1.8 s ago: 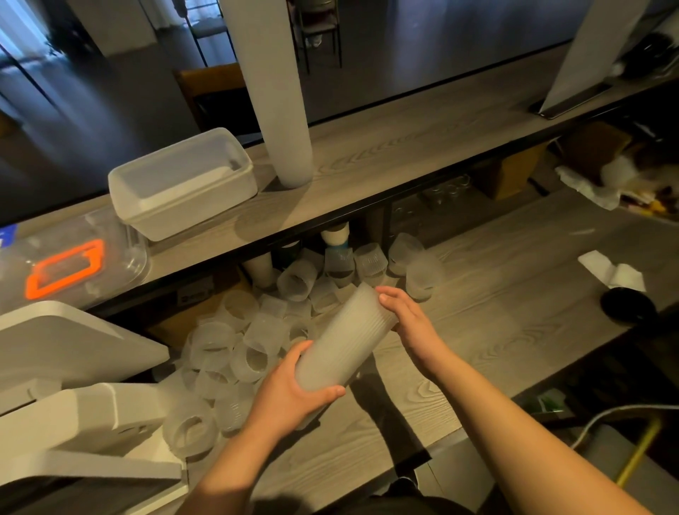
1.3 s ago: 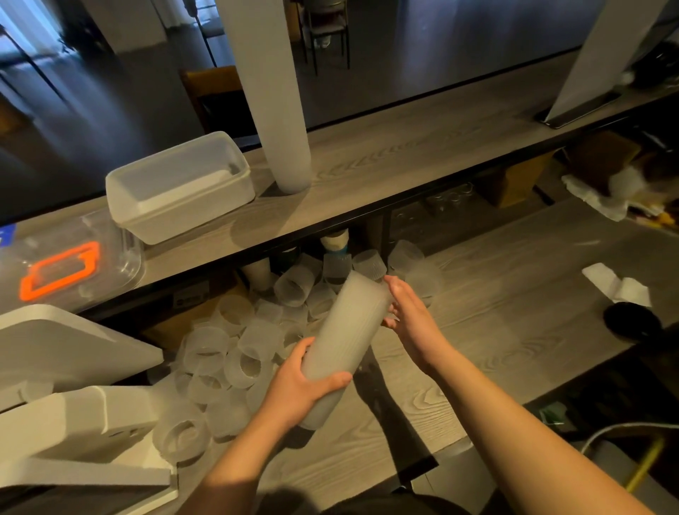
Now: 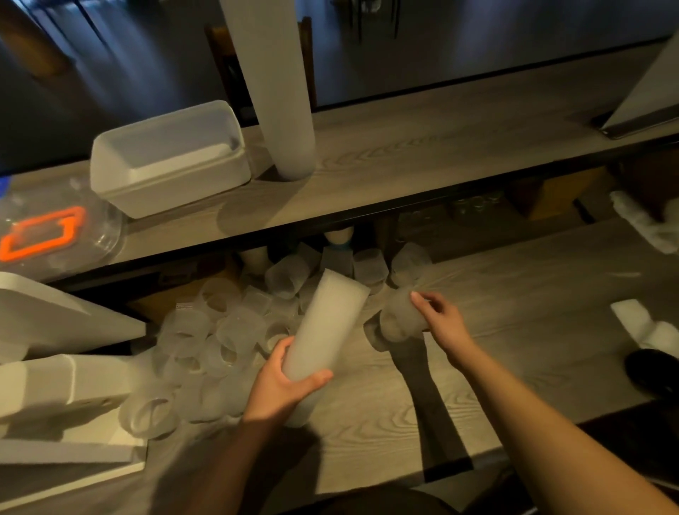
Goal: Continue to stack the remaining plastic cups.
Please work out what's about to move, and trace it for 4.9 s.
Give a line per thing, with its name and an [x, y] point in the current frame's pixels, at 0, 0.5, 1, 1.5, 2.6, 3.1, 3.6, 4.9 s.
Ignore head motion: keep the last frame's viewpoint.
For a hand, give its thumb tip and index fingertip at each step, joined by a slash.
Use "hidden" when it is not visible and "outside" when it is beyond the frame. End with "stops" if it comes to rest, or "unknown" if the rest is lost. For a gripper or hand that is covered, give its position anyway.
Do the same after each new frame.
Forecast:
tall stack of frosted plastic cups: [320, 342] [336, 344] [326, 339] [313, 346] [314, 350] [330, 343] [319, 345] [313, 334]
ribbed clear plastic cup: [403, 316] [395, 279] [363, 288] hidden hidden hidden hidden hidden
ribbed clear plastic cup: hidden [388, 330] [388, 330] [388, 330] [397, 289] [376, 291] hidden hidden
ribbed clear plastic cup: [411, 264] [411, 264] [411, 264] [411, 264] [411, 264] [411, 264] [411, 264] [397, 317]
left hand: [332, 377]/[306, 341] [339, 391]/[313, 338] [326, 394]/[300, 340] [321, 391]/[291, 344] [320, 394]/[291, 347] [324, 402]/[298, 346] [324, 392]/[295, 343] [319, 377]/[289, 338]
right hand: [410, 296]/[412, 293] [399, 263]/[393, 259] [367, 271]/[364, 261] [375, 283]/[375, 283] [411, 273]/[400, 275] [381, 275]/[380, 263] [367, 276]/[357, 269] [395, 309]/[413, 301]

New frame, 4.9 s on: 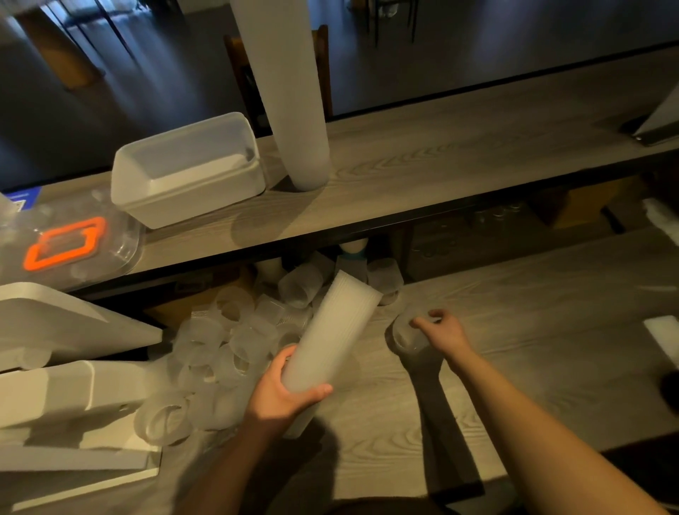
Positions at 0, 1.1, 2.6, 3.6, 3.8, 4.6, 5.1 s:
tall stack of frosted plastic cups: [326, 346] [322, 370] [300, 362] [306, 358] [300, 356] [296, 340] [305, 354]
ribbed clear plastic cup: [412, 329] [364, 319] hidden hidden hidden hidden hidden
ribbed clear plastic cup: hidden [391, 361] [397, 314] hidden hidden hidden hidden
ribbed clear plastic cup: [385, 276] [385, 276] [385, 276] [385, 276] [380, 282] [386, 291] [390, 280]
left hand: [331, 392]/[302, 350] [322, 430]/[298, 371] [305, 409]/[275, 363] [305, 411]/[279, 359] [300, 408]/[275, 360] [295, 387]/[269, 343] [305, 410]/[279, 358]
right hand: [410, 321]/[429, 312] [361, 299]/[359, 291] [405, 298]/[394, 300] [372, 283]/[379, 278] [371, 283]/[400, 270] [376, 297]/[403, 288] [396, 274]/[402, 263]

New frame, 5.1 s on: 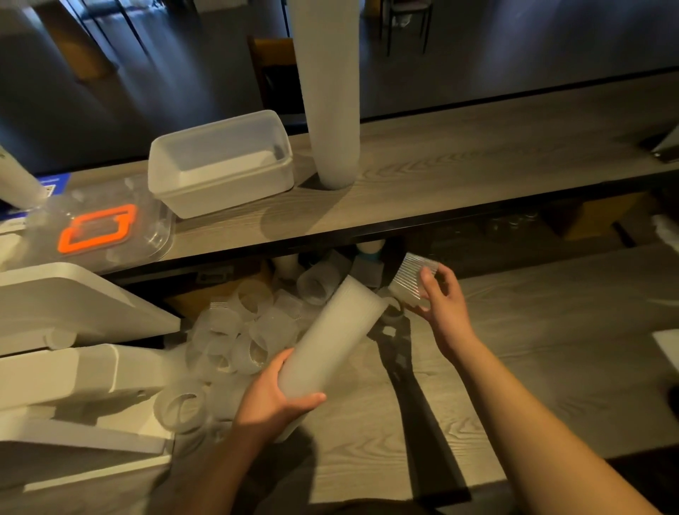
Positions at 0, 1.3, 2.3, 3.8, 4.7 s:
tall stack of frosted plastic cups: [327, 348] [318, 344] [335, 355] [183, 388] [189, 383]
ribbed clear plastic cup: [390, 309] [388, 304] [395, 286] hidden hidden
left hand: [327, 402]/[299, 351] [322, 390]/[293, 350] [331, 414]/[302, 358] [196, 430]/[176, 408] [198, 422]/[178, 399]
right hand: [421, 274]/[424, 264] [376, 313]/[406, 280] [403, 277]/[393, 273] [253, 324]/[302, 312] [264, 332]/[307, 321]

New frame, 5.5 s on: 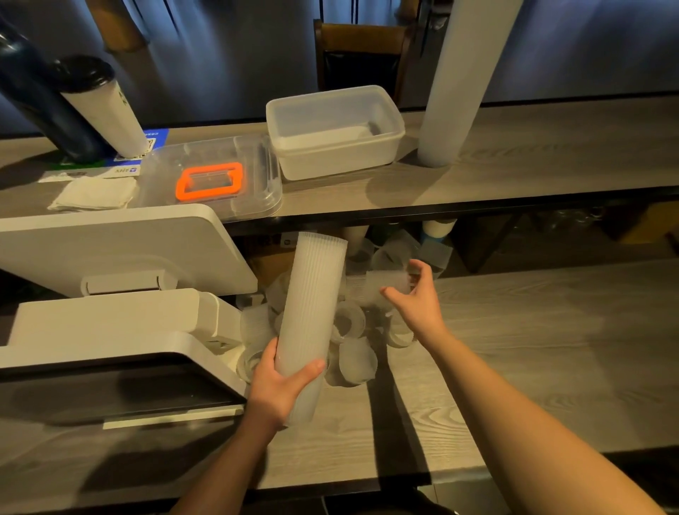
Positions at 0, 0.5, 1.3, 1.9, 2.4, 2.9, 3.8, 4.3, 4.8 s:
tall stack of frosted plastic cups: [311, 324] [335, 326] [359, 340] [345, 335] [340, 334] [374, 332] [369, 318] [372, 314] [385, 317]
ribbed clear plastic cup: [386, 289] [425, 254] [406, 288] hidden hidden hidden hidden hidden hidden
ribbed clear plastic cup: [400, 329] [400, 329] [400, 329] [405, 334] [418, 320] [443, 254] hidden hidden hidden
ribbed clear plastic cup: hidden hidden hidden hidden hidden hidden [433, 301] [439, 297] [463, 255]
left hand: [321, 361]/[290, 337] [337, 378]/[303, 335] [352, 403]/[323, 345] [350, 383]/[320, 349] [342, 383]/[310, 346] [364, 392]/[333, 335] [383, 362]/[344, 331] [382, 360]/[343, 328] [392, 369]/[353, 329]
right hand: [380, 286]/[407, 260] [431, 248]/[441, 241] [403, 267]/[391, 257] [393, 337]/[418, 300] [417, 309]/[432, 298] [449, 243]/[446, 228] [438, 281]/[459, 284] [432, 297]/[450, 295] [480, 245]/[470, 250]

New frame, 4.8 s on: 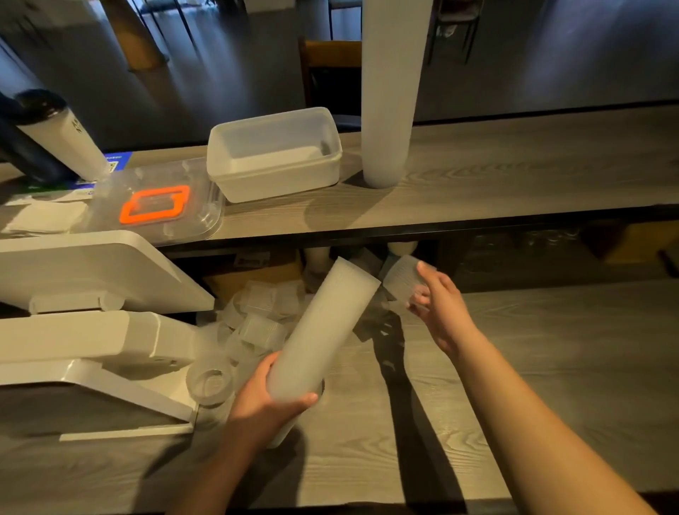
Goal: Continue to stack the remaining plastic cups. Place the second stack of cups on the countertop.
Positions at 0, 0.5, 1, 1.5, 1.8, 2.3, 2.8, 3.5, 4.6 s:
tall stack of frosted plastic cups: [318, 342] [334, 346] [321, 341] [295, 335] [288, 333] [295, 341] [312, 356] [320, 341] [505, 71]
ribbed clear plastic cup: [404, 278] [402, 278] [371, 288] hidden hidden hidden hidden hidden hidden
ribbed clear plastic cup: hidden hidden hidden [371, 304] [372, 298] [389, 309] [391, 286] hidden hidden
left hand: [317, 398]/[286, 353] [316, 409]/[293, 349] [311, 408]/[290, 352] [289, 390]/[264, 349] [287, 391]/[256, 350] [290, 399]/[263, 354] [298, 426]/[277, 363] [309, 409]/[284, 349] [487, 137]/[452, 101]
right hand: [417, 269]/[416, 272] [401, 269]/[398, 251] [393, 267]/[373, 262] [372, 293]/[397, 296] [358, 299]/[389, 296] [389, 304]/[406, 299] [402, 271]/[394, 257] [381, 303]/[367, 298] [491, 121]/[507, 80]

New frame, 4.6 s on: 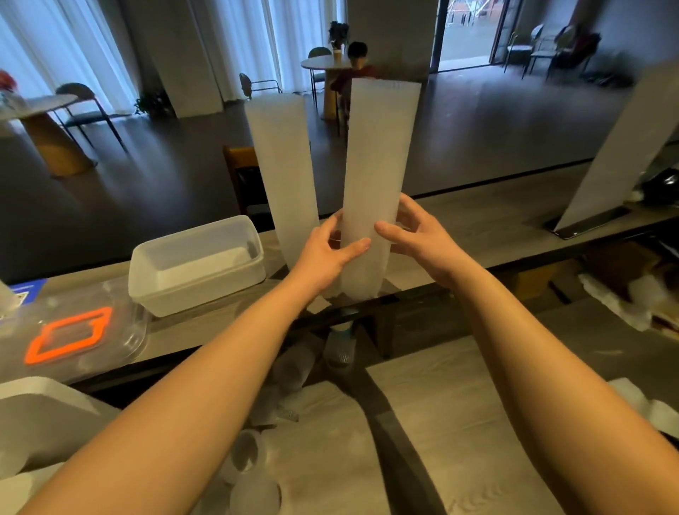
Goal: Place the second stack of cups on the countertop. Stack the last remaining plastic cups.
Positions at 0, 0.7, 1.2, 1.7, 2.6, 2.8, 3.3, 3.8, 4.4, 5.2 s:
tall stack of frosted plastic cups: [373, 189] [361, 185] [354, 214] stops
ribbed clear plastic cup: hidden hidden hidden [232, 459] [232, 459] [239, 459] [223, 443] [190, 490] [168, 509] outside
ribbed clear plastic cup: [256, 504] [256, 504] [256, 504] [256, 504] [256, 504] [261, 501] [291, 443] [248, 458] [200, 487] [180, 508]
ribbed clear plastic cup: hidden hidden hidden hidden hidden hidden [257, 514] [257, 514] [257, 514] [264, 495]
left hand: [373, 237]/[344, 208] [351, 248]/[328, 219] [294, 360]/[263, 313] [210, 514]/[175, 463] [235, 474]/[241, 414] [246, 473]/[245, 421] [246, 448]/[224, 418] [221, 490]/[212, 445] [189, 498]/[181, 460] outside/[163, 485]
right hand: [372, 225]/[380, 192] [363, 238]/[382, 197] [314, 345]/[341, 286] [254, 471]/[275, 406] outside/[255, 464] outside/[264, 448] [290, 444]/[303, 413] [248, 456]/[257, 409] [230, 462]/[238, 424] [267, 506]/[288, 454]

